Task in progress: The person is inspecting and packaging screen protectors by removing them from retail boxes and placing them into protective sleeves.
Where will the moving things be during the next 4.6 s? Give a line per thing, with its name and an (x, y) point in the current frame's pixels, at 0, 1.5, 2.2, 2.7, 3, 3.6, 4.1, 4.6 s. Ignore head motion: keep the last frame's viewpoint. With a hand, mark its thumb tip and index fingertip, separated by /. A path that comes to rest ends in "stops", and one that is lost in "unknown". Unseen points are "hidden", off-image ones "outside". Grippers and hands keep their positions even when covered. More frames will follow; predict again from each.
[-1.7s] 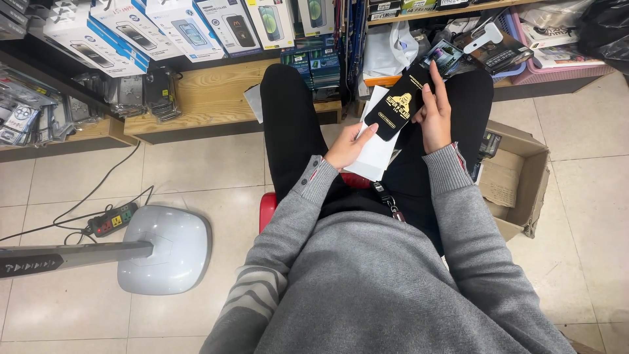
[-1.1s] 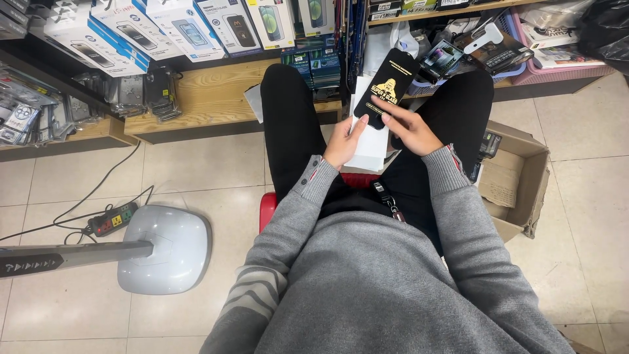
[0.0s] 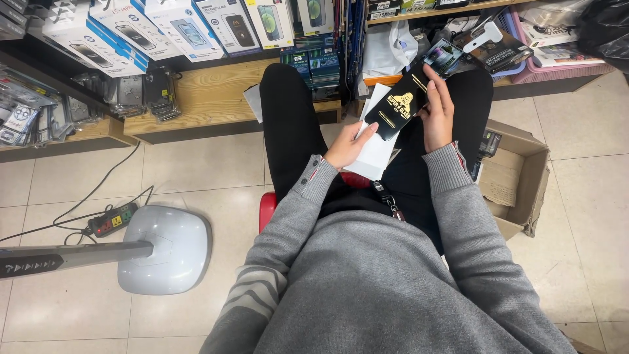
black screen protector with gold logo: (400, 101) (400, 104) (393, 95) (399, 97) (399, 101) (386, 87) (383, 84) (394, 93)
stack of white sleeves: (372, 146) (373, 145) (371, 140) (372, 142) (373, 143) (367, 136) (366, 134) (371, 140)
left hand: (378, 125)/(380, 138) (379, 127)/(380, 140) (371, 121)/(375, 133) (377, 123)/(380, 135) (375, 126)/(381, 129) (370, 113)/(374, 126) (367, 111)/(373, 123) (374, 119)/(377, 131)
right hand: (431, 81)/(427, 64) (419, 87)/(407, 73) (379, 120)/(369, 105) (410, 92)/(392, 87) (429, 82)/(428, 61) (383, 118)/(376, 99) (386, 114)/(376, 114) (423, 84)/(409, 77)

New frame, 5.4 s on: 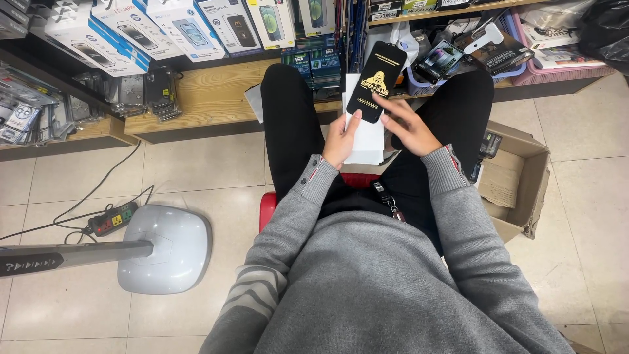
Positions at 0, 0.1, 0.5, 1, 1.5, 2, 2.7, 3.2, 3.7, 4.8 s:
black screen protector with gold logo: (376, 82) (373, 80) (381, 83) (399, 102) (389, 91) (385, 87) (400, 103) (394, 96) (400, 98) (378, 83)
stack of white sleeves: (365, 132) (362, 131) (367, 133) (373, 145) (369, 138) (367, 137) (372, 145) (371, 142) (373, 143) (364, 133)
left hand: (362, 109)/(367, 121) (359, 106)/(365, 119) (365, 111)/(370, 124) (375, 127)/(377, 138) (372, 117)/(375, 129) (369, 113)/(374, 127) (376, 126)/(380, 137) (372, 122)/(377, 133) (375, 123)/(380, 134) (361, 110)/(369, 120)
right hand: (382, 118)/(377, 96) (380, 122)/(372, 107) (387, 115)/(375, 115) (428, 84)/(431, 63) (378, 122)/(372, 101) (392, 111)/(381, 111) (401, 98)/(405, 72) (375, 128)/(365, 112) (407, 95)/(392, 89) (380, 126)/(370, 114)

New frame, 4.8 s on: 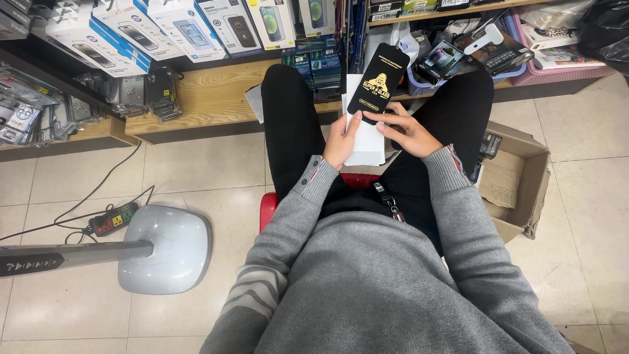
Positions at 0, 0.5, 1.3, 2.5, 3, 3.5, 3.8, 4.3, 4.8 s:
black screen protector with gold logo: (378, 84) (379, 84) (391, 90) (403, 97) (433, 80) (403, 96) (399, 100) (394, 99) (381, 103)
stack of white sleeves: (365, 133) (365, 134) (369, 139) (363, 135) (363, 114) (360, 112) (360, 111) stops
left hand: (362, 110)/(369, 120) (361, 110)/(368, 120) (371, 115)/(375, 129) (365, 116)/(369, 116) (379, 126)/(382, 125) (376, 123)/(381, 122) (376, 123)/(381, 122) (373, 121)/(378, 121) (369, 118)/(374, 118)
right hand: (380, 126)/(370, 114) (381, 125)/(371, 123) (425, 86)/(411, 75) (408, 97)/(412, 90) (438, 79)/(449, 69) (408, 100)/(411, 92) (402, 102)/(415, 79) (404, 103)/(412, 83) (394, 110)/(393, 97)

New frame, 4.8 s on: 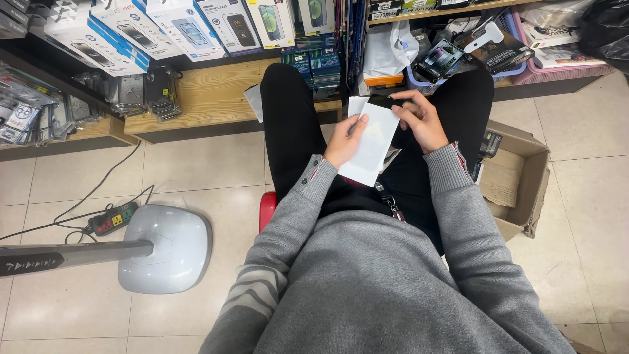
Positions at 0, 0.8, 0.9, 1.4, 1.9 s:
single white protective sleeve: (369, 145) (393, 119) (415, 108) (541, 142) (463, 195)
stack of white sleeves: (356, 108) (363, 131) (365, 133) (370, 136) (364, 131)
right hand: (394, 109)/(393, 96) (420, 94)/(420, 83) (452, 87)/(452, 76) (562, 161)/(564, 164) (462, 195)/(468, 196)

